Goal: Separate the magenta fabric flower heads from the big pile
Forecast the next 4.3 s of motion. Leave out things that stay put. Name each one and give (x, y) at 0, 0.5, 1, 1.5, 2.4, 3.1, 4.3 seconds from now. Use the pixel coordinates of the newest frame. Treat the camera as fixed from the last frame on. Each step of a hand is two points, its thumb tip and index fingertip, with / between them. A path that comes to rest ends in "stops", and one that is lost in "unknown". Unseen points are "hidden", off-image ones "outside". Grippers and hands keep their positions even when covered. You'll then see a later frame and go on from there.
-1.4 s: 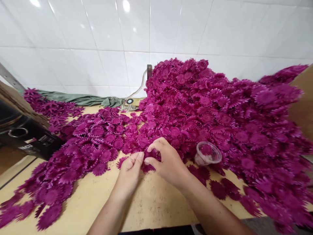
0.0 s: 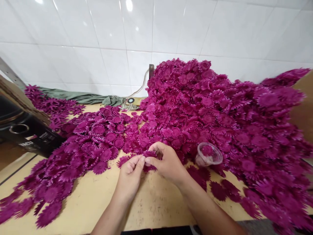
magenta fabric flower head: hidden hidden hidden hidden (173, 125) (149, 153) hidden
left hand: (149, 157)/(151, 163) (151, 160)/(149, 163) (149, 157)/(150, 160) (151, 157)/(151, 164) (144, 156)/(143, 165) (147, 157)/(148, 164) (146, 159)/(148, 160)
right hand: (148, 159)/(149, 155) (158, 140)/(157, 146) (148, 156)/(146, 152) (152, 146)/(148, 153) (171, 127)/(169, 121) (150, 147)/(148, 152) (149, 153)/(146, 153)

